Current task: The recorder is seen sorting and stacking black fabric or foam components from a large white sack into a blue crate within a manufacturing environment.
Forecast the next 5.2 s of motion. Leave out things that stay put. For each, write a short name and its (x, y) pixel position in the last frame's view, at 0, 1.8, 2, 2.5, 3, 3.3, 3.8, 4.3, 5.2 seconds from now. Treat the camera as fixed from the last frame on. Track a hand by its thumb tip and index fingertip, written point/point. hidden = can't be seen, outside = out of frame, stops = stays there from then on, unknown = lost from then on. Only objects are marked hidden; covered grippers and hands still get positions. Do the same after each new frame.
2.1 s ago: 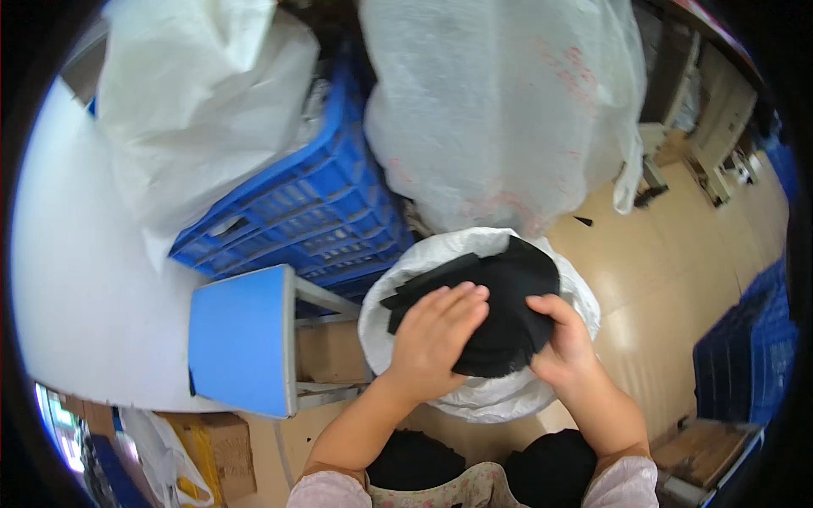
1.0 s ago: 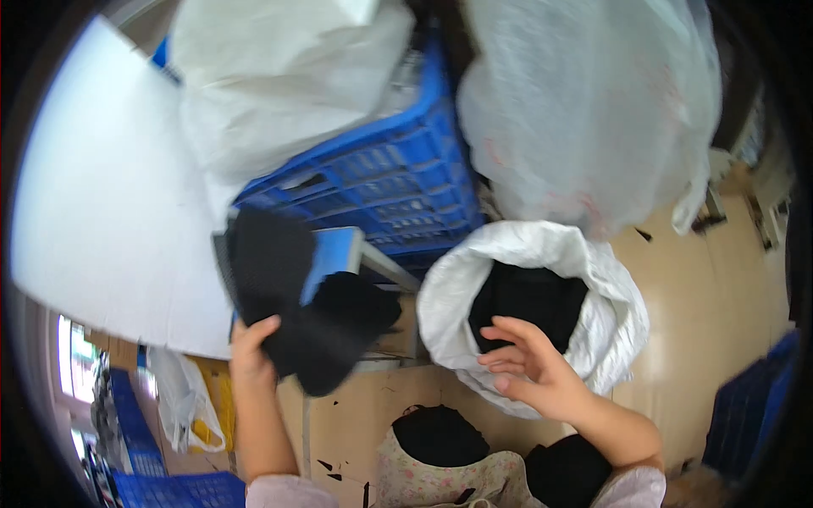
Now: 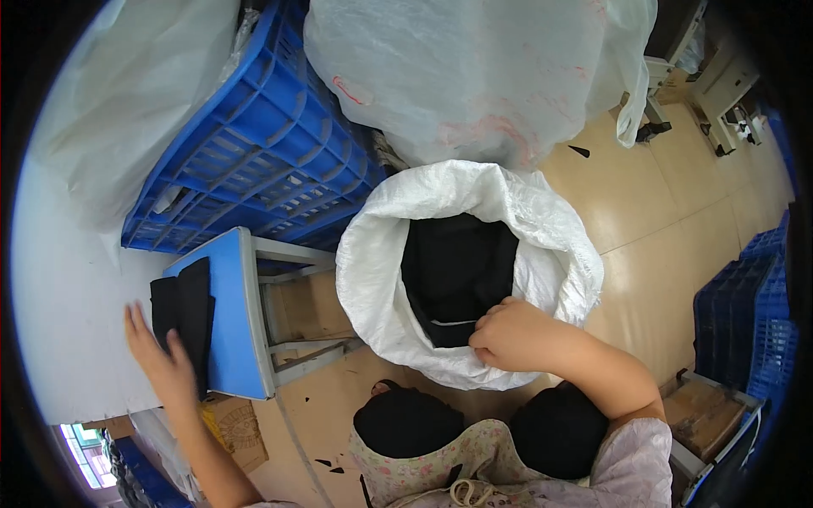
stack of black fabric pieces: hidden (480, 231) (476, 233) (470, 230) (474, 226) (479, 231) (188, 325) (181, 317) (189, 329)
left hand: (171, 336)/(141, 305) (464, 311)/(450, 253) (453, 301)/(441, 252) (458, 311)/(432, 240) (462, 320)/(429, 241) (469, 336)/(452, 251) (160, 384)/(140, 342) (191, 384)/(172, 346) (410, 338)/(419, 325)
right hand: (481, 353)/(489, 350) (471, 286)/(457, 258) (473, 290)/(460, 258) (462, 292)/(455, 254) (462, 297)/(456, 254) (459, 292)/(460, 253) (482, 317)/(455, 266) (504, 258)/(485, 245) (531, 337)/(545, 332)

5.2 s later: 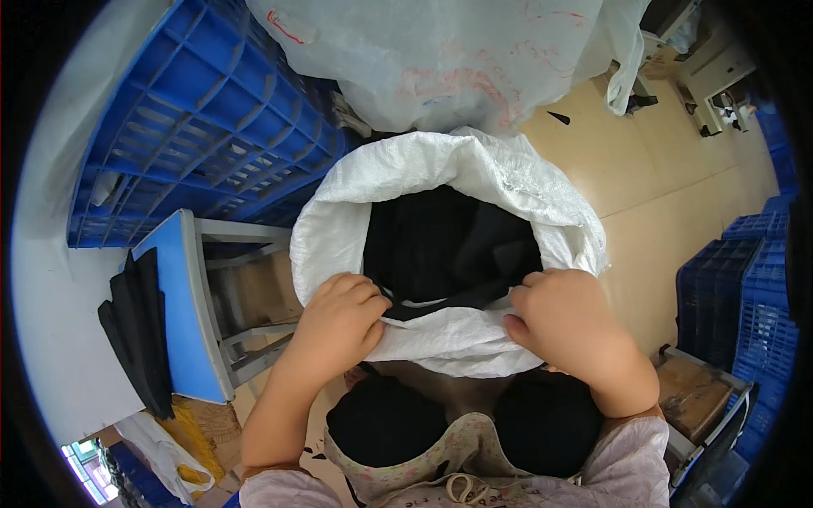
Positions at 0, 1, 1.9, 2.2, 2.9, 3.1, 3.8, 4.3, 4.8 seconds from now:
black mesh fabric piece: hidden (451, 276) (464, 261) (412, 242) (284, 272) (290, 273) (304, 266) (309, 263) (318, 260)
left hand: (376, 323)/(386, 308) (422, 292)/(405, 286) (422, 279)/(408, 219) (429, 387)/(419, 327) (301, 309)/(275, 264) (309, 309)/(284, 263) (313, 308)/(291, 266) (322, 308)/(296, 266) (320, 305)/(296, 265)
right hand: (515, 320)/(531, 314) (534, 338)/(544, 322) (527, 281)/(546, 270) (519, 258)/(519, 252) (461, 302)/(484, 279) (464, 293)/(493, 260) (487, 273)/(503, 259) (480, 265)/(498, 228) (493, 244)/(515, 194)

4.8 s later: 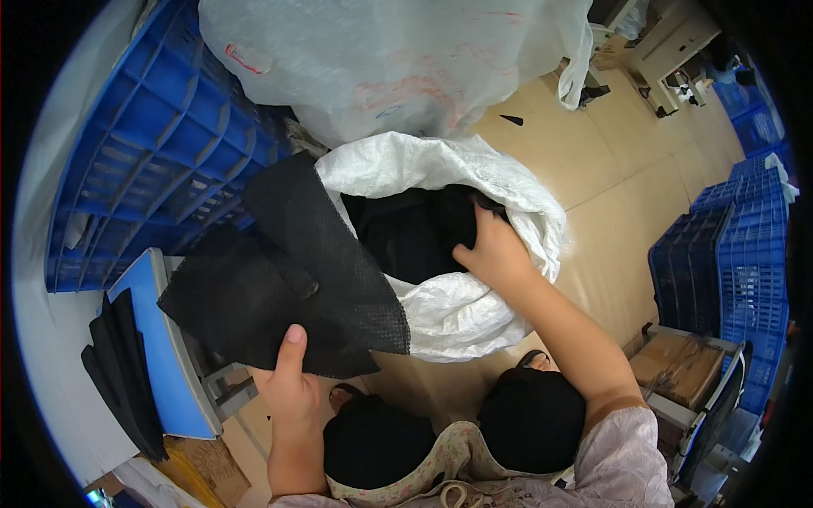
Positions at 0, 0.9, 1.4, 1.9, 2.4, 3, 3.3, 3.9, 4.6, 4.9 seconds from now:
black mesh fabric piece: (286, 286) (272, 292) (252, 316) (324, 351) hidden hidden hidden hidden hidden (337, 221)
thick stack of black fabric pieces: (426, 231) (430, 210) (503, 133) (473, 18) (278, 455) (391, 426) (359, 425) (270, 261) (375, 239) (457, 202)
left hand: (293, 331)/(265, 293) (286, 336)/(258, 296) (257, 360)/(233, 299) (285, 371)/(318, 322) (242, 325)/(307, 299) (261, 309)/(350, 311) (275, 430)/(319, 355) (245, 371)/(240, 293) (378, 428)/(356, 249) (362, 324)/(364, 227)
right hand: (458, 251)/(474, 198) (466, 214)/(478, 159) (569, 147)/(581, 93) (645, 99)/(652, 14) (484, 437)/(385, 383) (547, 444)/(490, 439) (433, 416)/(370, 411) (483, 189)/(368, 199) (456, 214)/(403, 201) (470, 202)/(418, 200)

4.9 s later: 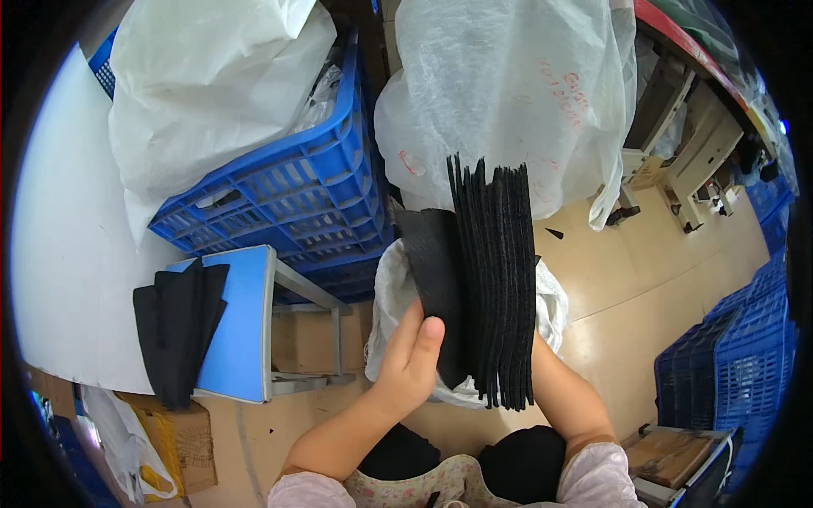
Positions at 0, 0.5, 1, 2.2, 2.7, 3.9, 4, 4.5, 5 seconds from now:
black mesh fabric piece: (434, 273) (422, 270) (424, 269) (418, 273) (416, 271) (413, 273) (412, 273) (409, 272) hidden
thick stack of black fabric pieces: (495, 282) (512, 287) (512, 285) (491, 291) (487, 290) (475, 291) (476, 292) (471, 291) (452, 286)
left hand: (439, 324)/(442, 282) (467, 338)/(448, 290) (470, 346)/(447, 292) (472, 361)/(437, 293) (476, 368)/(435, 292) (481, 378)/(432, 292) unknown

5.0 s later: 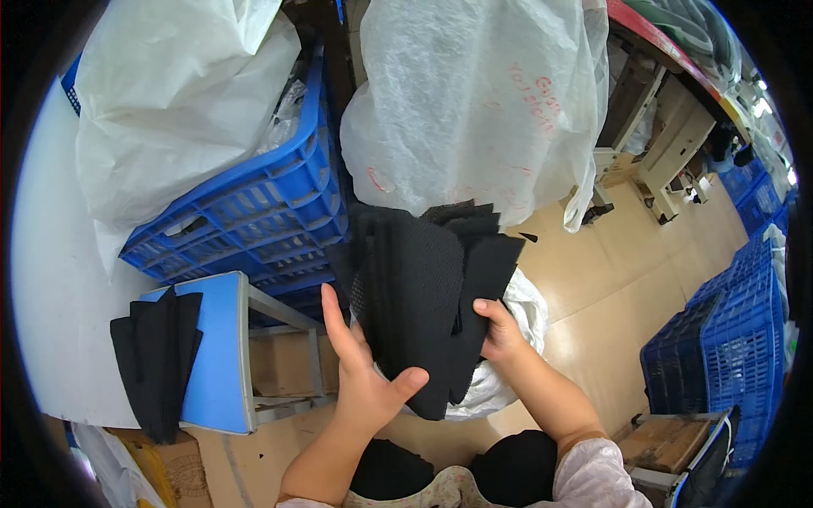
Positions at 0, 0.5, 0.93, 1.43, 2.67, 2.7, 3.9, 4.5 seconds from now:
thick stack of black fabric pieces: (429, 301) (398, 310) (110, 367) (145, 358) stops
black mesh fabric piece: (497, 283) (497, 283) (497, 283) (497, 283) (457, 322) (456, 324) (348, 326) (377, 340)
left hand: (433, 371)/(338, 289) (344, 378)/(290, 311) (69, 372)/(86, 358) (100, 359)/(80, 334) (399, 384)/(388, 385) (398, 384)/(387, 384) (295, 356)/(288, 329) (329, 367)/(323, 344)
right hand: (474, 304)/(453, 282) (469, 356)/(471, 276) (438, 356)/(439, 274) (442, 348)/(437, 336) (464, 324)/(465, 312) (466, 325)/(466, 314) (469, 404)/(471, 403) (481, 339)/(477, 333)

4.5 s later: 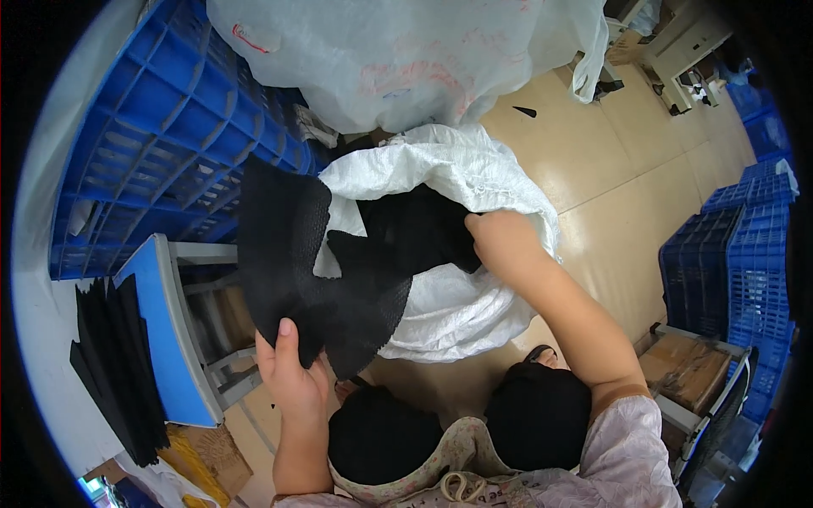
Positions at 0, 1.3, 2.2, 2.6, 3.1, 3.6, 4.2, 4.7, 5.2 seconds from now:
black mesh fabric piece: (318, 286) (355, 258) (350, 269) (328, 284) (292, 287) (303, 279) (309, 282) (307, 282) (315, 285)
black mesh fabric piece: hidden hidden (443, 182) (335, 266) (289, 273) (300, 267) (310, 269) (310, 267) (317, 272)
thin stack of black fabric pieces: hidden hidden hidden hidden (439, 213) (439, 213) (431, 214) (429, 193) (479, 131)
left hand: (284, 321)/(276, 288) (321, 309)/(329, 290) (342, 307)/(342, 288) (289, 306)/(324, 285) (273, 331)/(254, 305) (279, 330)/(263, 301) (287, 330)/(272, 297) (281, 332)/(272, 301) (289, 327)/(287, 299)
right hand: (485, 241)/(479, 233) (402, 408)/(392, 399) (463, 233)/(451, 214) (405, 338)/(378, 314) (414, 267)/(392, 240) (450, 181)/(439, 169) (454, 175)/(442, 164) (452, 153)/(454, 154) (536, 118)/(503, 118)

